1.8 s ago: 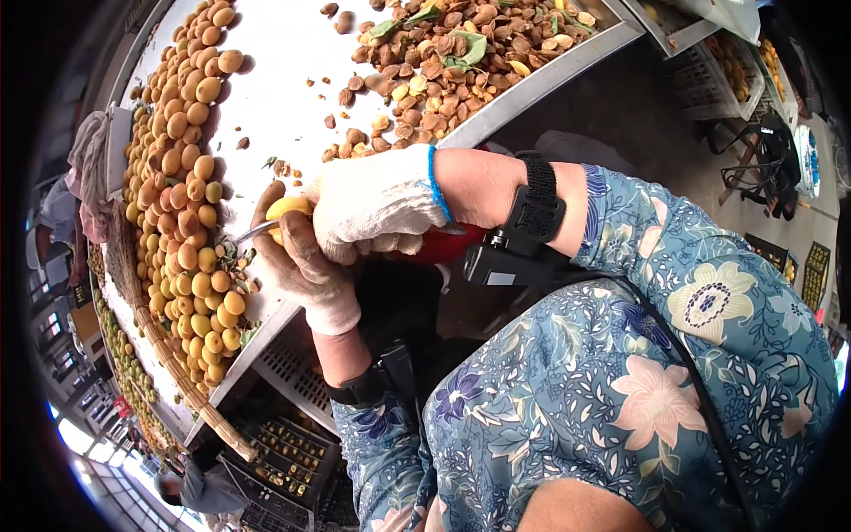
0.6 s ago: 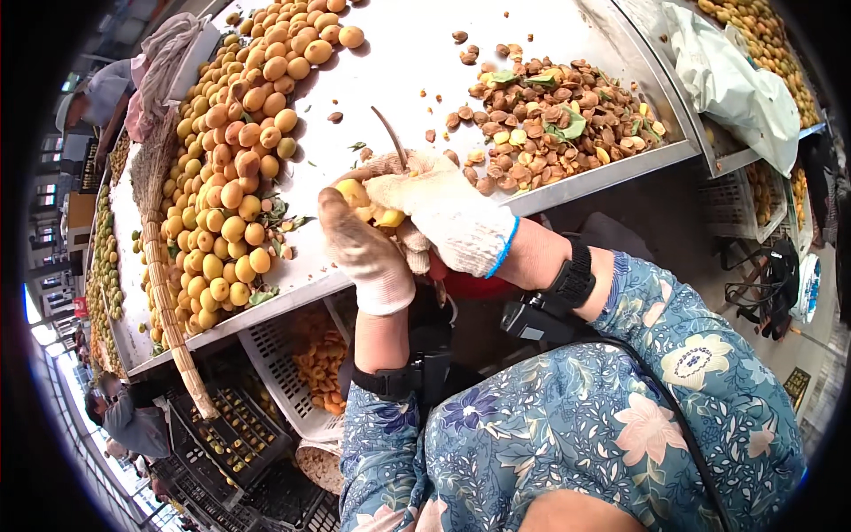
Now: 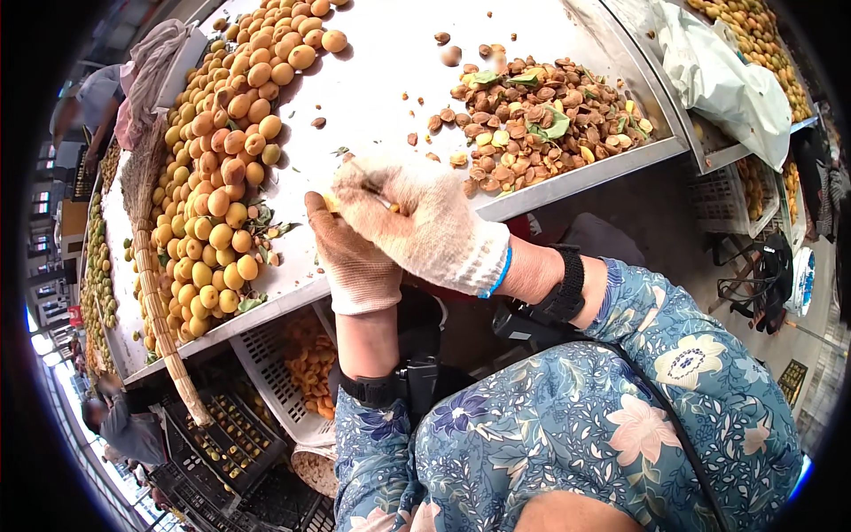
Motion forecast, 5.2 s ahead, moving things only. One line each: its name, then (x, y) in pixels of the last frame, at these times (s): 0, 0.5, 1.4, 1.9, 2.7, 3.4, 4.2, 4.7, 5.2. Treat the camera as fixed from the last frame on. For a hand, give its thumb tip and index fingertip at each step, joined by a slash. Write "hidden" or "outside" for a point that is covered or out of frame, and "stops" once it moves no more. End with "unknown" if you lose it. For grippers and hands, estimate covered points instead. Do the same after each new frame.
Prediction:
curved knife with red handle: (383, 201) (497, 96) (446, 115) (483, 84) (471, 123) (492, 113) (377, 194) (426, 127) (468, 114)
yellow apricot: (335, 203) (401, 218) (448, 258) (419, 229) (429, 242) (390, 219) hidden hidden hidden
left hand: (342, 191)/(356, 158) (362, 179)/(423, 201) (430, 216)/(455, 248) (374, 190)/(426, 199) (396, 186)/(446, 218) (325, 178)/(403, 198) (305, 180)/(356, 157) (237, 272)/(229, 276) (343, 218)/(307, 196)
right hand: (352, 198)/(344, 188) (511, 17)/(457, 44) (414, 61)/(386, 134) (481, 22)/(439, 62) (455, 30)/(423, 92) (455, 41)/(430, 64) (359, 207)/(364, 191) (416, 137)/(417, 123) (458, 78)/(459, 111)

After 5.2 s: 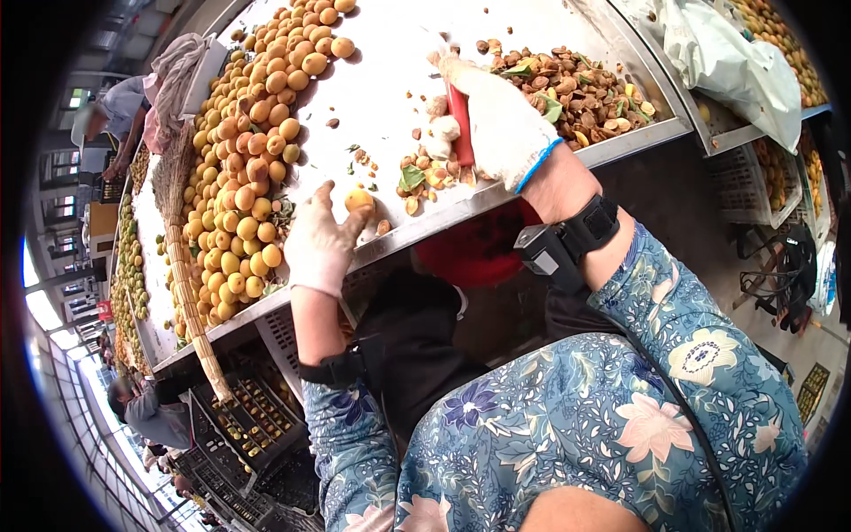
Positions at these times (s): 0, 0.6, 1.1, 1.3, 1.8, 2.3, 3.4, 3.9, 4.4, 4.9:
curved knife with red handle: (459, 106) (374, 154) (370, 163) (368, 179) (375, 192) (368, 195) (373, 207) (391, 210) (395, 257) (412, 260)
yellow apricot: (359, 203) (345, 182) (358, 187) (352, 197) (354, 207) (332, 194) (355, 196) (380, 211) (364, 273) (392, 268)
left hand: (356, 210)/(324, 190) (313, 178)/(344, 154) (328, 175)/(362, 160) (319, 187)/(357, 173) (322, 190)/(353, 187) (297, 197)/(329, 172) (329, 200)/(350, 175) (356, 229)/(383, 202) (366, 264)/(381, 252) (420, 271)/(406, 262)
right hand: (447, 74)/(449, 104) (377, 165)/(356, 135) (387, 187)/(366, 137) (383, 200)/(365, 147) (382, 216)/(372, 186) (368, 212)/(379, 152) (379, 224)/(377, 158) (410, 248)/(408, 178) (425, 289)/(405, 223) (431, 288)/(425, 261)

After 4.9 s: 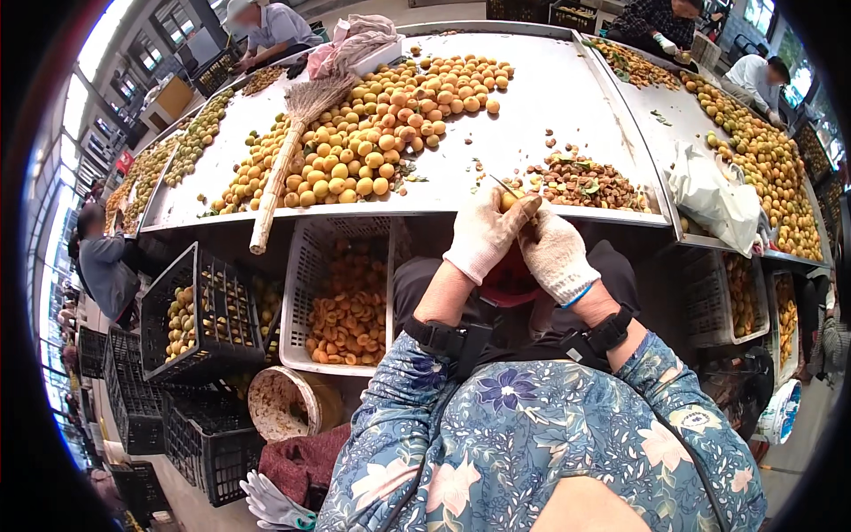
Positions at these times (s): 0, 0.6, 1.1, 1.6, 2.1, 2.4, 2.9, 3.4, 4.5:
curved knife with red handle: (524, 203) (552, 202) (538, 232) (529, 251) (561, 221) (553, 230) (545, 212) (537, 214) (589, 191)
yellow apricot: (513, 201) (541, 205) (529, 230) (522, 248) (500, 222) (521, 233) (507, 225) (493, 218) (485, 223)
left hand: (536, 200)/(516, 207) (562, 215)/(533, 221) (549, 244)/(538, 225) (532, 256)/(526, 230) (515, 234)/(502, 207) (537, 251)/(528, 197) (518, 219)/(511, 210) (469, 184)/(485, 192) (483, 197)/(493, 204)
right hand: (525, 225)/(529, 209) (539, 227)/(539, 218) (522, 263)/(520, 250) (518, 277)/(514, 266) (536, 223)/(532, 217) (530, 230)/(524, 240) (527, 205)/(515, 224) (518, 203)/(503, 209) (599, 151)/(564, 150)

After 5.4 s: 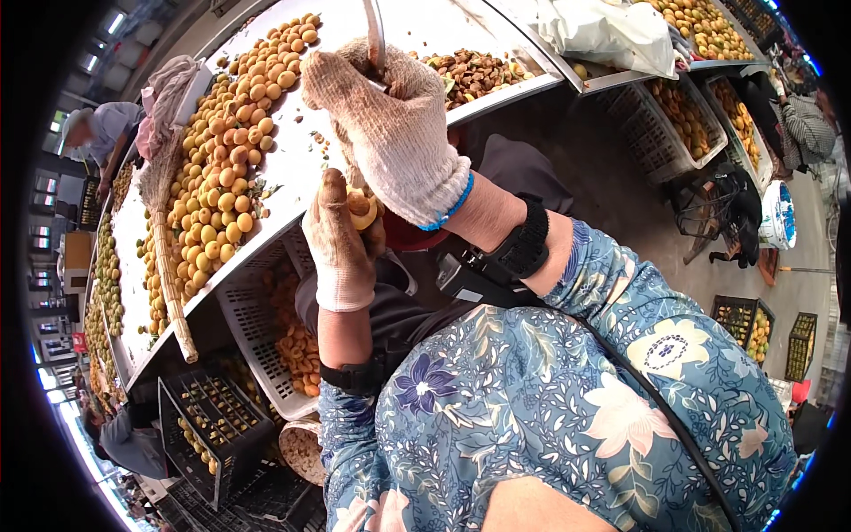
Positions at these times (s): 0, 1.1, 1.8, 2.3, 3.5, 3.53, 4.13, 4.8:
curved knife with red handle: (376, 80) (400, 67) (385, 79) (331, 182) (423, 103) (417, 102) (341, 140) (324, 190)
yellow apricot: (360, 210) (377, 207) (358, 204) (324, 187) hidden hidden hidden hidden
yellow apricot: hidden hidden hidden hidden (234, 233) (231, 234) (243, 206) (300, 211)
left hand: (333, 180)/(353, 175) (350, 166)/(374, 185) (336, 168)/(367, 183) (293, 175)/(325, 161) (236, 250)/(218, 249) (243, 241)/(224, 240) (245, 216)/(238, 191) (295, 222)/(295, 185)
right hand: (314, 67)/(309, 84) (357, 51)/(349, 85) (349, 51)/(344, 92) (328, 198)/(317, 179) (405, 82)/(405, 86) (401, 87)/(403, 89) (342, 152)/(330, 146) (329, 211)/(319, 173)

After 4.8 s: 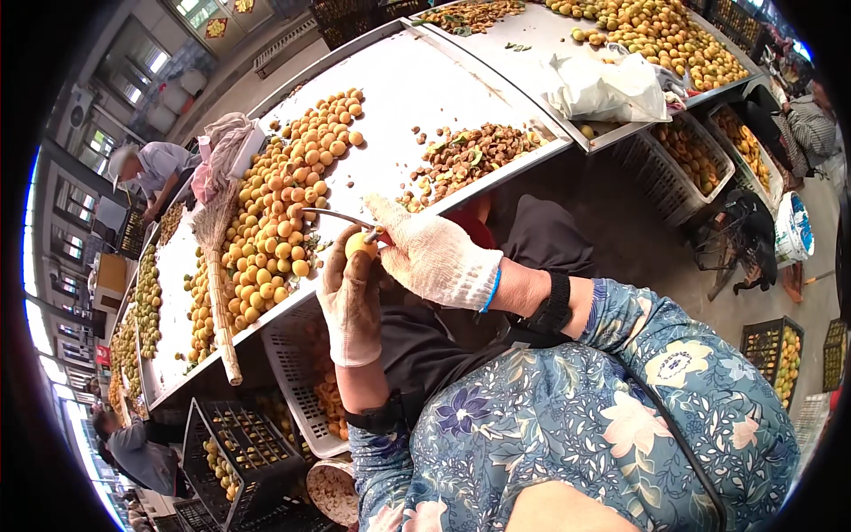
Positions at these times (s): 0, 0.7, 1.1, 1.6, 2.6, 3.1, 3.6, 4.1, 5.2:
curved knife with red handle: (380, 233) (387, 232) (400, 223) (386, 184) (375, 193) (367, 197) (365, 205) (367, 200) (367, 212)
yellow apricot: (362, 247) (366, 252) (353, 242) (364, 192) (349, 188) (349, 194) (341, 201) (351, 200) (351, 207)
left hand: (358, 253)/(357, 229) (378, 248)/(361, 232) (342, 246)/(356, 221) (360, 194)/(369, 176) (352, 187)/(349, 181) (349, 190)/(348, 189) (327, 200)/(344, 195) (345, 197)/(355, 192) (360, 199)/(362, 204)
right hand: (384, 249)/(377, 220) (388, 252)/(390, 224) (399, 248)/(423, 256) (389, 196)/(390, 155) (377, 204)/(373, 181) (373, 211)/(371, 187) (370, 217)/(364, 186) (370, 211)/(367, 186) (372, 221)/(371, 209)

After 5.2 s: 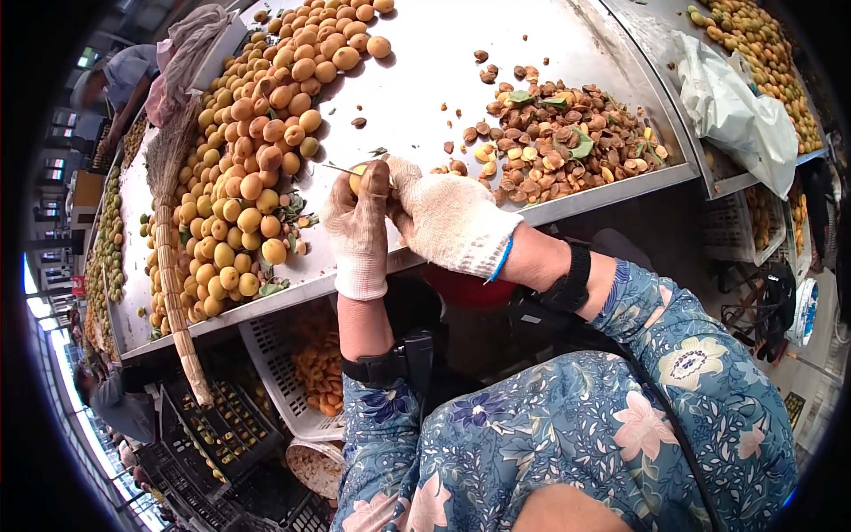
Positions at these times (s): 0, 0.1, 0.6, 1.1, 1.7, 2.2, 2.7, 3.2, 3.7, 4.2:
curved knife with red handle: (390, 188) (409, 189) (429, 182) (415, 200) (415, 192) (436, 175) (432, 192) (509, 118) (508, 119) (502, 126)
yellow apricot: (364, 178) (383, 179) (399, 184) (388, 183) (388, 192) (396, 189) (358, 196) (416, 210) (446, 229) (449, 250)
left hand: (383, 169)/(380, 169) (402, 173)/(400, 169) (420, 179)/(412, 171) (370, 172)/(385, 152) (412, 184)/(401, 170) (375, 182)/(396, 155) (321, 174)/(373, 173) (361, 164)/(443, 184) (405, 171)/(459, 194) (402, 174)/(462, 232)
right hand: (398, 208)/(396, 182) (408, 203)/(405, 191) (442, 219)/(442, 229) (412, 214)/(415, 209) (428, 231)/(434, 245) (434, 217)/(448, 230) (421, 222)/(429, 223) (501, 53)/(484, 76) (450, 103)/(444, 119) (494, 65)/(479, 110)

